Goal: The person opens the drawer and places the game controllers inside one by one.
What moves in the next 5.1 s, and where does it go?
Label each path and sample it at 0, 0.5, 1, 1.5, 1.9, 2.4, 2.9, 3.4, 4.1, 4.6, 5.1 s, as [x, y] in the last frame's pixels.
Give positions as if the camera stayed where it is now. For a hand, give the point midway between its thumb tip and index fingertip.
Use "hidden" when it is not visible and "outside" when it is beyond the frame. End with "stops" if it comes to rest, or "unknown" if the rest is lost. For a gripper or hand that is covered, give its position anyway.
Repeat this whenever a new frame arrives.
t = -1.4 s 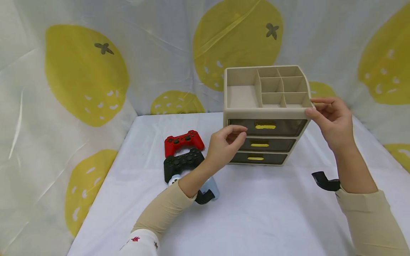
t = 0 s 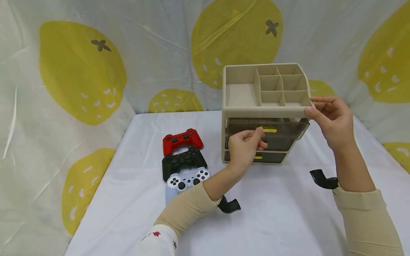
translucent drawer with yellow handle: [267, 129] [269, 136] [271, 145] [273, 150] [274, 154] stops
left hand: [269, 132] [273, 142] [274, 157] [276, 165] [276, 172] [274, 174] [230, 172] [174, 139] [169, 136] [177, 141] [174, 133]

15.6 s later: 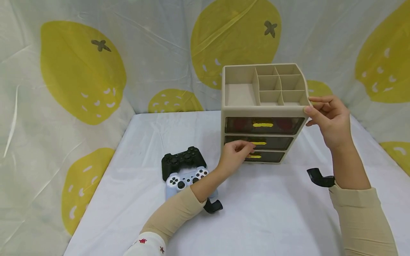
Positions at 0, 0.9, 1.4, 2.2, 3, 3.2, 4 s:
translucent drawer with yellow handle: [259, 144] [259, 145] [261, 150] [263, 160] [263, 166] stops
left hand: [259, 147] [261, 147] [262, 156] [263, 170] [265, 181] [265, 182] [264, 194]

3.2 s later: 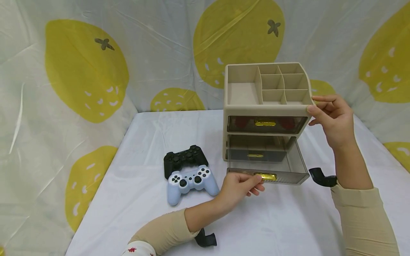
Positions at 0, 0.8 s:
left hand: [267, 182] [266, 193]

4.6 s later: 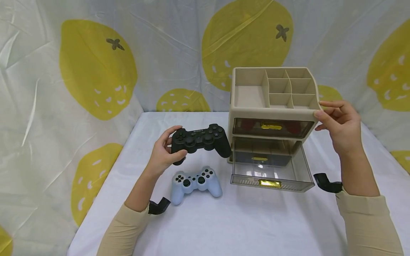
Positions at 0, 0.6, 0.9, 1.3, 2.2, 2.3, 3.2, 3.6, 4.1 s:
black game controller: [200, 139] [225, 138] [239, 145] [255, 147] [268, 155] [270, 155] [274, 160] stops
left hand: [188, 140] [212, 137] [226, 141] [242, 142] [264, 150] [266, 150] [265, 152] [262, 159] [261, 166]

